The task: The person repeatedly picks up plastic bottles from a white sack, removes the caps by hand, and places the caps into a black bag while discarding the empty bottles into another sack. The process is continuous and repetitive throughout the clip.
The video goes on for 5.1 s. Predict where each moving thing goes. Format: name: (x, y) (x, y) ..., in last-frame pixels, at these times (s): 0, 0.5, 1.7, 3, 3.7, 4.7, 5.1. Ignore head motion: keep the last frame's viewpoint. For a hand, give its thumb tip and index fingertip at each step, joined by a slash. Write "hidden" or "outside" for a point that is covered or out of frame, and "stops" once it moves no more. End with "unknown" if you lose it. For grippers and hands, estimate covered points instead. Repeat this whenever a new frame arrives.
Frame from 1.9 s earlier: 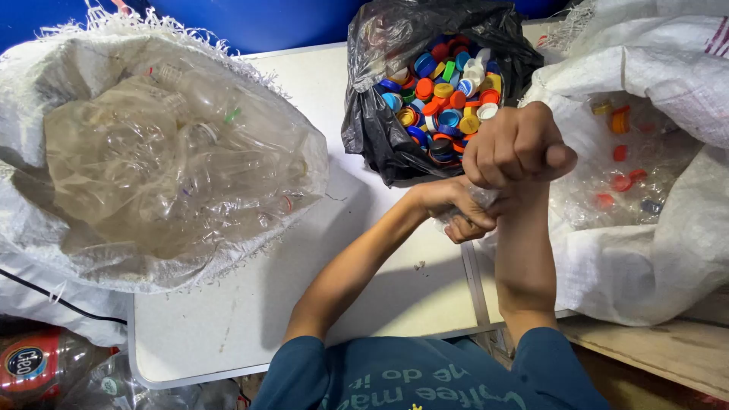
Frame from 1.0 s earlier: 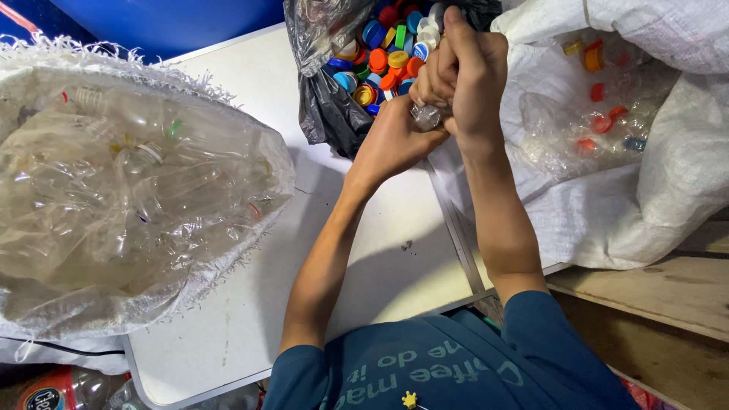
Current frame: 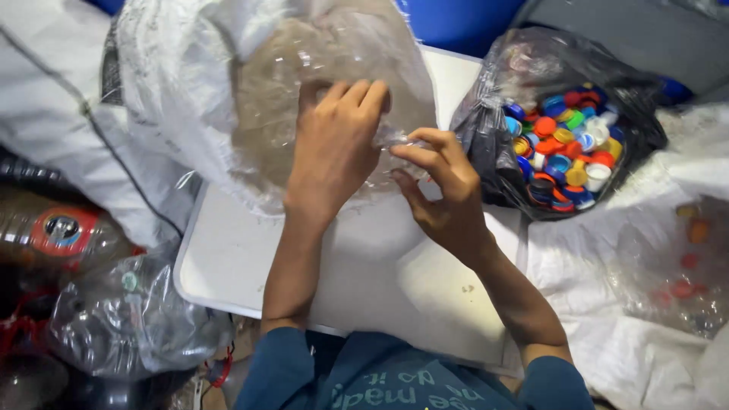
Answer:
clear plastic bottle with red neck ring: hidden hidden hidden (672, 281) (694, 266) outside outside
left hand: (376, 136)/(384, 107) (299, 98)/(290, 11) (558, 242)/(587, 197) (643, 280)/(644, 274) (667, 278)/(674, 251) (702, 224)/(711, 210) (691, 203)/(695, 204)
right hand: (398, 170)/(399, 151) (283, 79)/(257, 39) (713, 266)/(724, 260) (680, 308)/(698, 301) (688, 281)/(709, 257) outside outside

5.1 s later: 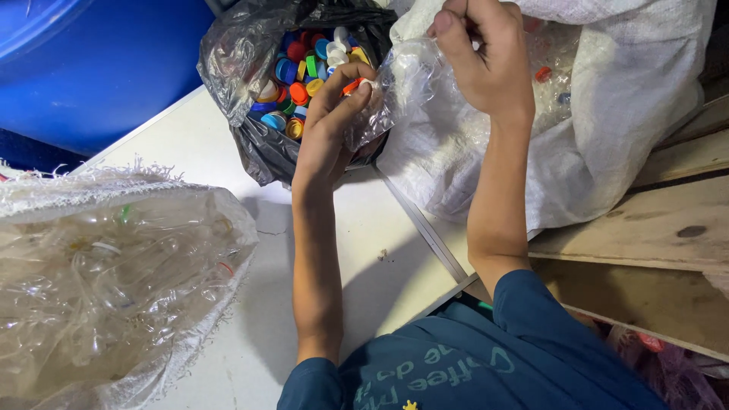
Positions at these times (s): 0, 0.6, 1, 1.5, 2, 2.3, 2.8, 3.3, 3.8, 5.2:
clear plastic bottle with red neck ring: (396, 89) (386, 76) (366, 78) (329, 198) (322, 208) (319, 226) (318, 229) (280, 202) (244, 177) (259, 192)
red bottle cap: (449, 19) (447, 0) (373, 23) (310, 86) (321, 95) (319, 104) hidden hidden hidden hidden
left hand: (363, 84)/(372, 77) (353, 83)/(360, 73) (366, 91)/(352, 55) (324, 197)/(323, 164) (318, 186)/(322, 177) (300, 140)/(293, 106) (295, 137)/(301, 111) (274, 144)/(277, 139) (274, 190)/(294, 170) (305, 191)/(303, 190)
right hand: (441, 14)/(446, 30) (447, 8)/(445, 4) (388, 27)/outside (313, 86)/(300, 72) (324, 88)/(310, 76) (320, 116)/(312, 106) (329, 207)/(314, 207) (320, 178)/(295, 181) (230, 162)/(213, 136) (222, 169)/(254, 167)

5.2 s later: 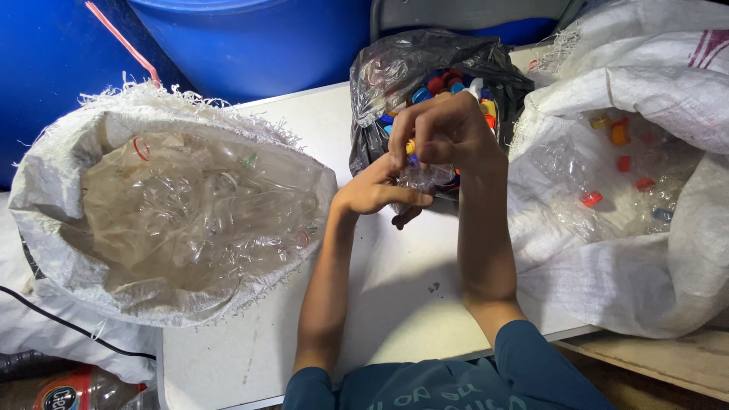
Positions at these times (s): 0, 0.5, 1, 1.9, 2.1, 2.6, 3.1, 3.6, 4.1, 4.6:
clear plastic bottle with red neck ring: (419, 178) (410, 181) (412, 159) (433, 162) (432, 201) (426, 175) (426, 156) (408, 143) (275, 180) (208, 163)
left hand: (424, 197)/(420, 195) (417, 195)/(428, 184) (421, 166)/(415, 157) (446, 172)/(449, 165) (446, 200)/(447, 201) (437, 183)/(435, 185) (440, 167)/(425, 155) (421, 135)/(411, 124) (274, 200)/(247, 172) (194, 195)/(135, 160)
right hand: (421, 147)/(425, 157) (398, 139)/(421, 168) (414, 90)/(426, 144) (444, 135)/(437, 135) (482, 180)/(473, 181) (404, 129)/(424, 159) (438, 76)/(442, 135) (405, 70)/(414, 122) (292, 171)/(290, 156) (241, 193)/(226, 170)

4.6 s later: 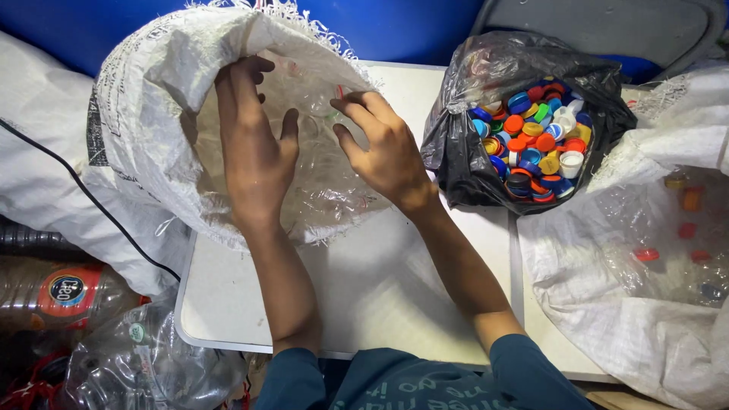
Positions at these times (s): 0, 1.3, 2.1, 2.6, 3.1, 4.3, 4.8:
clear plastic bottle with red neck ring: (308, 93) hidden (329, 129) stops
clear plastic bottle with red neck ring: (627, 219) (627, 219) (627, 219) (649, 236) (699, 273) (493, 229) (485, 220)
red bottle cap: (646, 254) (646, 254) (646, 254) (672, 276) hidden (585, 213) (552, 182)
left hand: (293, 119)/(263, 64) (379, 128)/(385, 98) (615, 252)/(641, 244) (615, 265)/(648, 249) (673, 266)/(721, 237) (482, 209)/(502, 195) (483, 211)/(515, 178)
right hand: (336, 131)/(332, 104) (412, 131)/(417, 110) (671, 255)/(691, 237) (661, 258)/(685, 238) outside (592, 195)/(599, 200) (551, 213)/(551, 196)

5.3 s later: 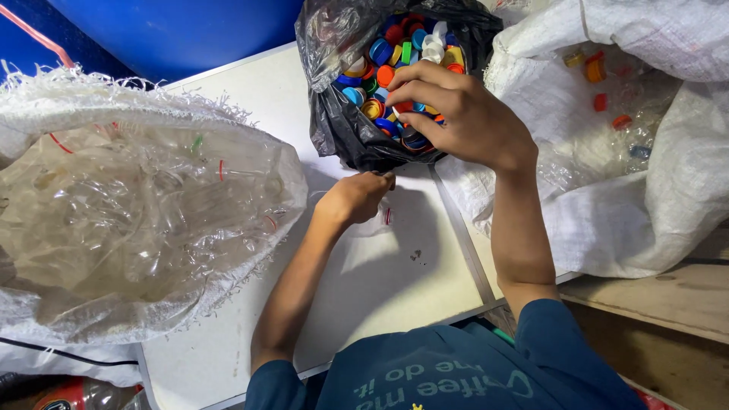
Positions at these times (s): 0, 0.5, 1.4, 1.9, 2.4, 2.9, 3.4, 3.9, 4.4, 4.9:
clear plastic bottle with red neck ring: (359, 216) (356, 216) (341, 209) (325, 213) (370, 163) (364, 167) (383, 137) (391, 221) (402, 177) (396, 159)
red bottle cap: (402, 105) (404, 89) hidden hidden hidden hidden hidden hidden hidden hidden
left hand: (372, 197)/(390, 188) (396, 137)/(386, 91) (360, 124)/(365, 105) (348, 130)/(347, 107) (354, 125)/(389, 135) (366, 201)/(370, 158) (377, 160)/(371, 145) (411, 225)/(425, 216) (422, 193)/(405, 172) (419, 162)/(409, 137)
right hand: (398, 124)/(392, 104) (403, 97)/(395, 80) (369, 210)/(366, 193) (353, 219)/(340, 208) (382, 184)/(372, 133) (368, 195)/(363, 151) (360, 163)/(372, 126) (402, 216)/(439, 191) (370, 140)/(406, 170) (374, 112)/(400, 143)

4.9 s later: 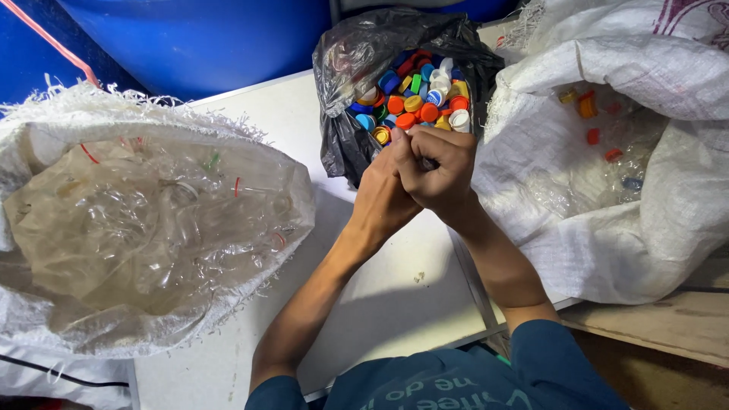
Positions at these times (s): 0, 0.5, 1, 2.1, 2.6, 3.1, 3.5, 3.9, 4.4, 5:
clear plastic bottle with red neck ring: (412, 177) (423, 170) (412, 241) (397, 194) (397, 193) (390, 197) (389, 191) (385, 196) (287, 206) hidden
left hand: (428, 182)/(421, 158) (431, 205)/(424, 191) (388, 254)/(396, 248) (411, 208)/(406, 207) (418, 209)/(415, 208) (410, 207)/(398, 202) (410, 196)/(402, 188) (401, 209)/(395, 202) (302, 235)/(270, 193) (40, 250)/outside
right hand: (396, 131)/(417, 162) (421, 137)/(426, 147) (446, 237)/(462, 216) (399, 156)/(423, 195) (400, 158)/(423, 195) (388, 170)/(410, 200) (387, 162)/(404, 190) (384, 175)/(411, 194) (315, 216)/(306, 184) (71, 236)/(30, 229)

